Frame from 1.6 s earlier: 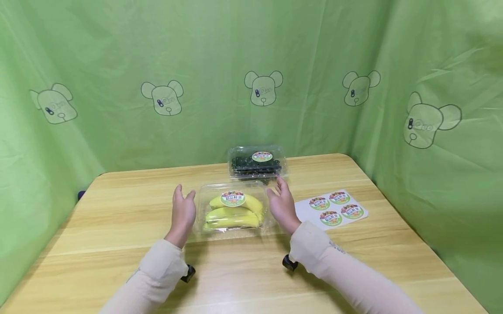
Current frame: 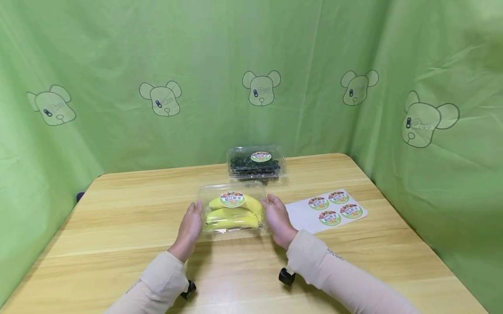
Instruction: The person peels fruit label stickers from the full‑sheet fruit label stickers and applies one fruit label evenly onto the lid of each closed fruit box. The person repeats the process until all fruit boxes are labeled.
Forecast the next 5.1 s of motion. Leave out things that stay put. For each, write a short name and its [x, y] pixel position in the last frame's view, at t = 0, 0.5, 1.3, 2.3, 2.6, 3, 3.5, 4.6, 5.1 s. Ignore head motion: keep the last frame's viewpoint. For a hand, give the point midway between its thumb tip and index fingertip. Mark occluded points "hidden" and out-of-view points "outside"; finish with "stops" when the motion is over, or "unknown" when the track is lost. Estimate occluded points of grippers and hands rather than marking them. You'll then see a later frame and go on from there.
clear plastic box of bananas: [233, 210] [232, 209] [222, 203] [215, 197] [212, 195] [211, 193] [208, 190] [201, 191] [198, 190]
left hand: [209, 200] [208, 199] [196, 191] unknown
right hand: [277, 197] [276, 195] [268, 188] [262, 181] [260, 178] [255, 177] [250, 177] [244, 182] [241, 182]

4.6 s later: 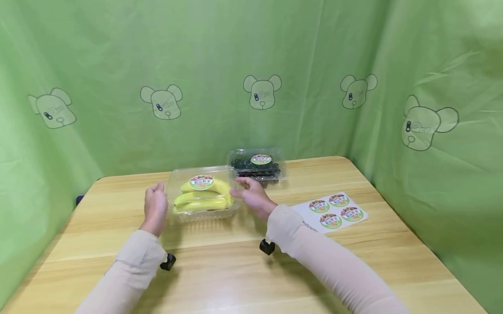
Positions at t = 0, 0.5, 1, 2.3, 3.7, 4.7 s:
clear plastic box of bananas: [202, 194] [199, 193] [197, 190] [193, 187] [192, 181] [192, 181]
right hand: [245, 185] [242, 184] [240, 183] [236, 182] [232, 180] [230, 180]

